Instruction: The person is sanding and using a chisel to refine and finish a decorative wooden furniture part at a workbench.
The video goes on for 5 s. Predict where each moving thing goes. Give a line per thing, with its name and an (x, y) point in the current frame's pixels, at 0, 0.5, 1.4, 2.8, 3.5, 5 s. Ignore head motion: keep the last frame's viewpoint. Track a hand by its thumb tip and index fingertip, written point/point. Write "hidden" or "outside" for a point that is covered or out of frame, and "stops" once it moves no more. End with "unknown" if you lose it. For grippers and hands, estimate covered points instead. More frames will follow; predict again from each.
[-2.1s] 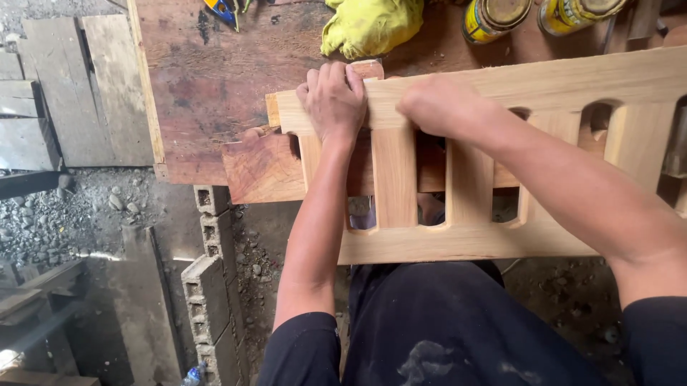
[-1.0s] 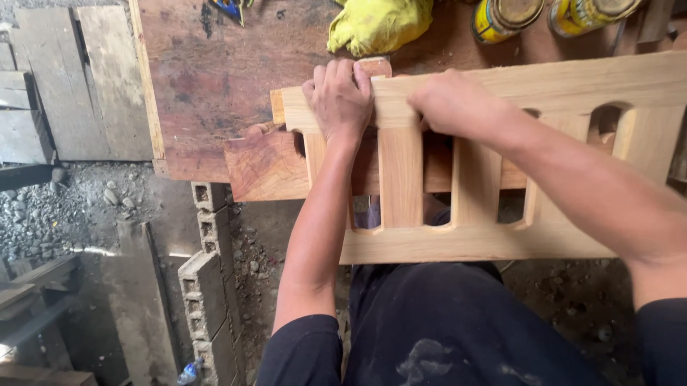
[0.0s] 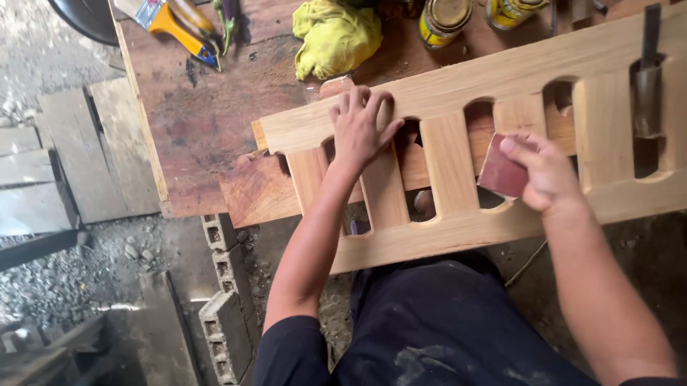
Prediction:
reddish sandpaper piece: (502, 167) (527, 195) (427, 162) (423, 141) (431, 170) (386, 115)
left hand: (401, 121)/(387, 96) (299, 116)/(291, 104) (332, 141)/(315, 120) (290, 96)/(284, 104) stops
right hand: (507, 138)/(505, 136) (535, 179)/(530, 175) (415, 149)/(424, 144) (403, 118)/(422, 111) (417, 154)/(427, 152) (385, 120)/(389, 102)

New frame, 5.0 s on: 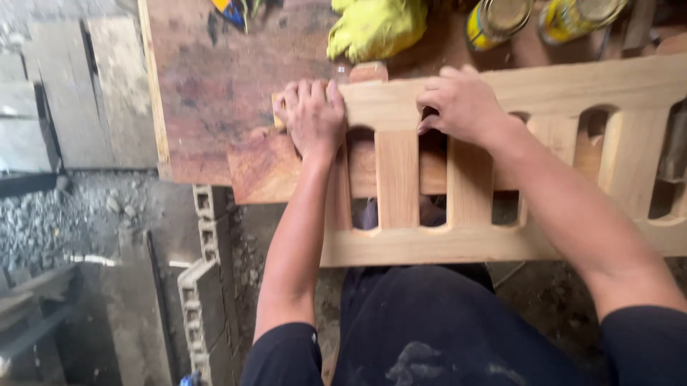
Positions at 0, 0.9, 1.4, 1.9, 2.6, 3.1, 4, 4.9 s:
reddish sandpaper piece: (428, 120) (445, 133) (461, 148) (464, 147) (463, 113) (467, 135) (426, 121) (541, 150)
wooden-handled chisel: (678, 139) (678, 139) (678, 139) (678, 139) (678, 139) (678, 139) (678, 139) outside
left hand: (332, 86)/(325, 88) (328, 88)/(320, 90) (329, 87)/(320, 90) (327, 87)/(319, 92) (329, 89)/(322, 94) (329, 86)/(322, 90) (326, 88)/(319, 89) (459, 193)/(451, 171)
right hand: (426, 126)/(435, 107) (430, 119)/(438, 112) (438, 116)/(449, 109) (444, 125)/(458, 121) (439, 86)/(447, 77) (448, 109)/(457, 105) (420, 122)/(431, 118) (670, 135)/outside

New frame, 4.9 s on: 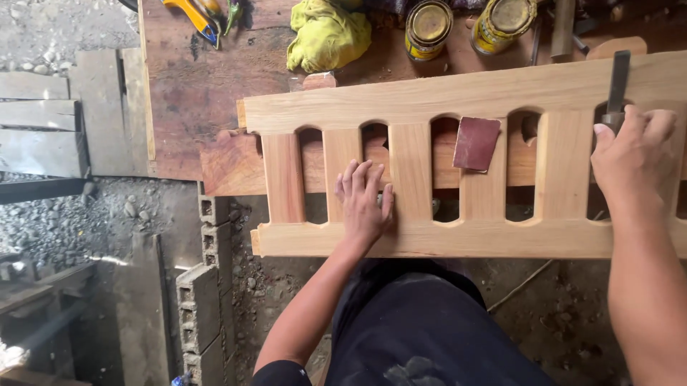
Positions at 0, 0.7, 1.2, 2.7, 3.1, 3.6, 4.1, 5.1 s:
wooden-handled chisel: (615, 107) (469, 172) (384, 154) (368, 159) (364, 157) (362, 154) (372, 160) (384, 159)
left hand: (390, 187)/(380, 166) (404, 156)/(385, 126) (383, 162)/(367, 135) (373, 176)/(375, 141) (370, 171)/(373, 141) (369, 173)/(374, 140) (371, 171)/(375, 142) (366, 165)/(372, 138)
right hand: (600, 133)/(631, 122) (479, 208)/(476, 175) (404, 195)/(416, 158) (379, 200)/(399, 162) (371, 199)/(395, 162) (366, 194)/(392, 161) (373, 200)/(398, 166) (396, 205)/(401, 166)

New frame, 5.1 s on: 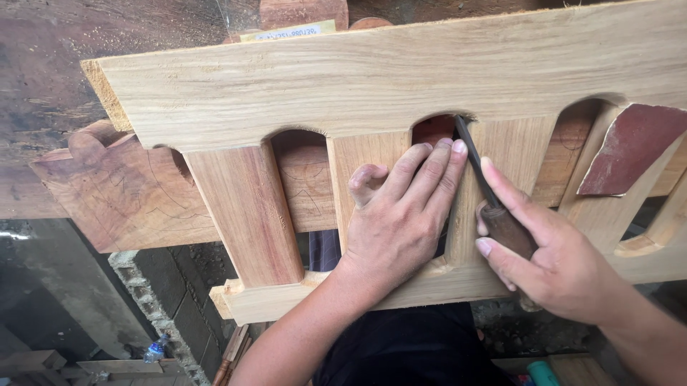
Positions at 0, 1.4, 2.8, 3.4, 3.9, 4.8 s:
wooden-handled chisel: (495, 209) (506, 220) (513, 219) (505, 216) (514, 212) outside
left hand: (437, 197)/(453, 142) (448, 188)/(471, 136) (450, 189)/(478, 133) (448, 190)/(473, 126) (443, 192)/(468, 126) (470, 194)/(498, 160)
right hand: (483, 255)/(488, 172) (512, 245)/(504, 170) (517, 251)/(516, 171) (502, 247)/(507, 169) (511, 251)/(510, 172) outside

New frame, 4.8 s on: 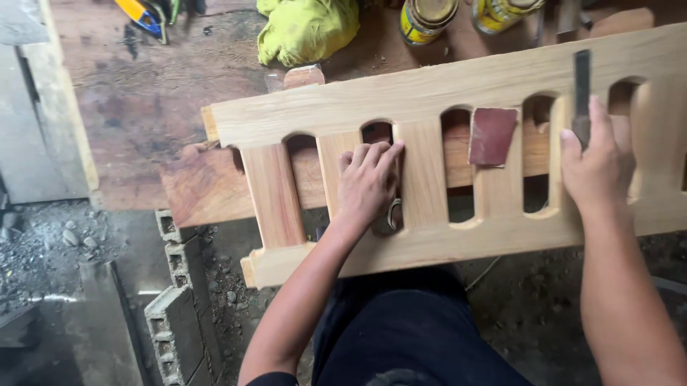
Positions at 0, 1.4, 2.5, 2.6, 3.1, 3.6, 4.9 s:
reddish sandpaper piece: (493, 136) (463, 147) (393, 124) (377, 117) (401, 132) (379, 103) (396, 131)
wooden-handled chisel: (582, 113) (540, 106) stops
left hand: (394, 171)/(400, 142) (240, 137)/(221, 137) (235, 102)/(191, 99) (236, 102)/(192, 98) stops
right hand: (566, 134)/(596, 103) (460, 133)/(479, 122) (370, 109)/(385, 110) (354, 120)/(373, 112) (368, 108)/(382, 99) (355, 113)/(363, 99) (377, 119)/(389, 116)

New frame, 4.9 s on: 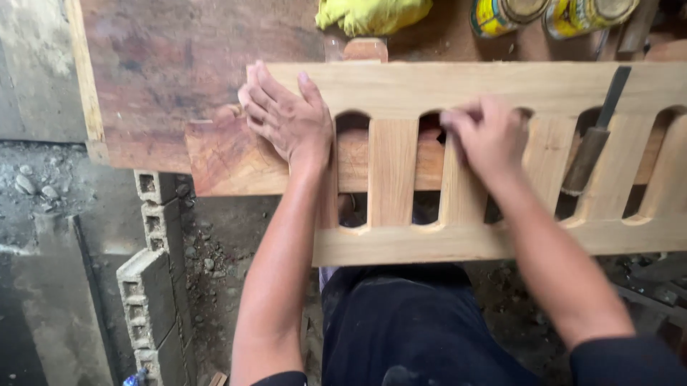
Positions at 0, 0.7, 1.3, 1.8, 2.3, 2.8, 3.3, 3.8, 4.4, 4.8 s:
reddish sandpaper piece: (455, 133) (454, 123) (475, 122) (476, 110) (458, 111) (436, 119) (450, 101) (468, 102) (454, 157) (455, 153)
left hand: (304, 77)/(256, 64) (300, 100)/(254, 88) (300, 103)/(256, 92) (296, 105)/(258, 98) (298, 105)/(259, 97) (299, 104)/(258, 95) (299, 106)/(257, 95) (299, 105)/(257, 94) (295, 102)/(251, 91) (297, 97)/(251, 83)
right hand: (446, 119)/(460, 117) (443, 102)/(461, 99) (454, 116)/(471, 104) (452, 109)/(470, 97) (436, 123)/(457, 107) (427, 122)/(449, 111) (429, 118)/(446, 107) (439, 112)/(461, 99) (439, 130)/(453, 125) (437, 121)/(450, 116)

